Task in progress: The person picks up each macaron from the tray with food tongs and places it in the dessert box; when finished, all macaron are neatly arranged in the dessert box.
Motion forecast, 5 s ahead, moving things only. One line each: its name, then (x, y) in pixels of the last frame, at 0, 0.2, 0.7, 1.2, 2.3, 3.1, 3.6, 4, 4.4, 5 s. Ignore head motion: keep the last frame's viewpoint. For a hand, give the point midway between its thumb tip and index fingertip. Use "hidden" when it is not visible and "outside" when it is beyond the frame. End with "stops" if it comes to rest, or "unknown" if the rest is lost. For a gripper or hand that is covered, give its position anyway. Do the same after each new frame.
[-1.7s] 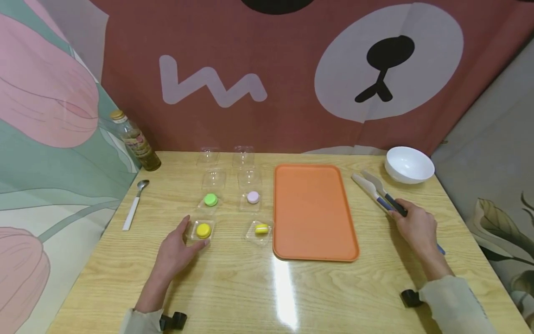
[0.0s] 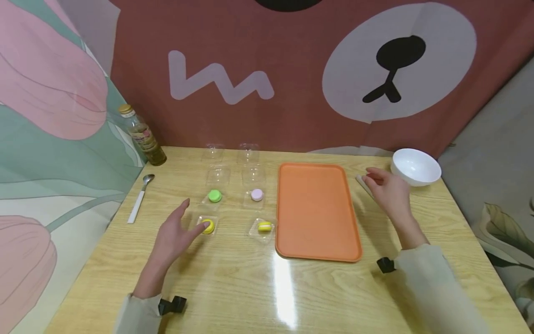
left hand: (199, 211) (208, 207) (232, 212) (243, 223) (250, 221) (250, 225) (250, 231) (249, 235) (248, 235) (252, 227)
right hand: (367, 172) (343, 164) (310, 158) (285, 161) (267, 167) (265, 170) (264, 170) (265, 169) (266, 168) (276, 166)

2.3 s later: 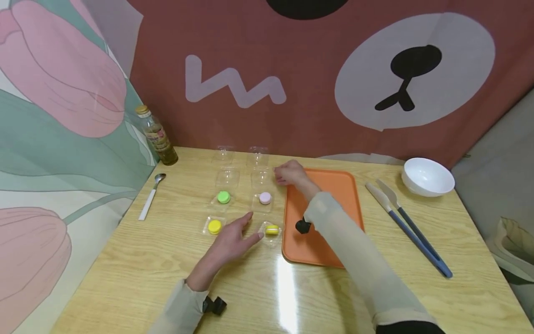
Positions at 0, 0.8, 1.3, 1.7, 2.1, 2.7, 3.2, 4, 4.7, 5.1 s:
clear plastic dome lid: (263, 177) (263, 177) (263, 177) (263, 177) (261, 177) (273, 174) (280, 174) (281, 173) (285, 174) (287, 178)
left hand: (259, 223) (258, 227) (258, 233) (257, 237) (256, 238) (260, 230) stops
right hand: (276, 170) (274, 174) (274, 173) (274, 172) (275, 172) (286, 169) (292, 171) stops

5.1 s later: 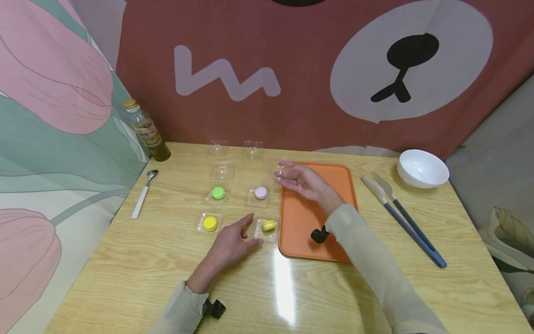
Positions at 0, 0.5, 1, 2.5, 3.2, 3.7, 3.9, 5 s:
clear plastic dome lid: (283, 173) (277, 176) (277, 180) (280, 181) (276, 192) (264, 221) (264, 221) (261, 224)
right hand: (286, 165) (285, 164) (284, 166) (283, 167) (275, 187) (264, 215) (263, 219) (260, 226)

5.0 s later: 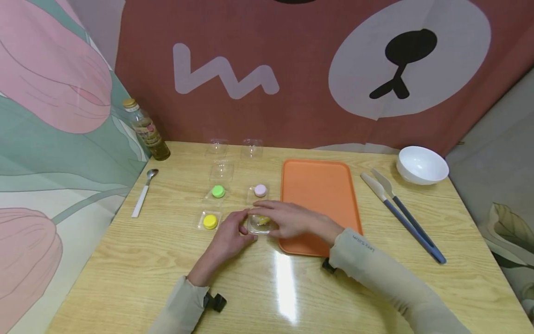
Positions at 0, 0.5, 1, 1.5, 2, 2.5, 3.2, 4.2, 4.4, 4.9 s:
left hand: (256, 224) (256, 224) (255, 224) (254, 224) (254, 223) (256, 224) (255, 224) (250, 206) (249, 204) (254, 202)
right hand: (260, 224) (261, 223) (260, 224) (260, 224) (260, 226) (260, 225) (257, 224) (268, 157) stops

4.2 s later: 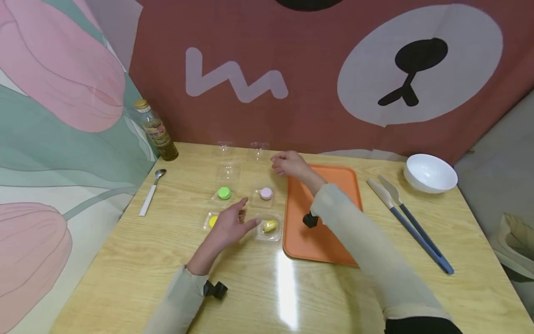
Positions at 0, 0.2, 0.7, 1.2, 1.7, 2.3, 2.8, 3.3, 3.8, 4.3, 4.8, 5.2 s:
clear plastic dome lid: (259, 151) (259, 151) (259, 151) (259, 151) (259, 153) (260, 157) (266, 145) (276, 146) (288, 148) (294, 148) (292, 145) (290, 140)
right hand: (274, 160) (274, 158) (273, 159) (271, 157) (268, 160) (270, 155) (275, 149) (285, 146) (291, 141) (302, 137) (302, 131) (305, 124)

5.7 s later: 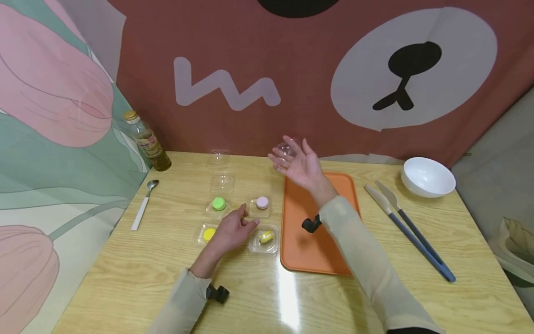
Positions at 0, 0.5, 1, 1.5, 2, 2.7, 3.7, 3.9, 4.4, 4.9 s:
clear plastic dome lid: (286, 151) (288, 152) (285, 160) (272, 189) (262, 203) stops
left hand: (253, 212) (253, 212) (251, 210) (252, 209) (251, 209) (251, 209) (252, 207) (252, 208) (251, 208) (217, 198)
right hand: (296, 137) (293, 141) (286, 152) (271, 188) (263, 204) (259, 206) (258, 206) (258, 207) (257, 205) (244, 171)

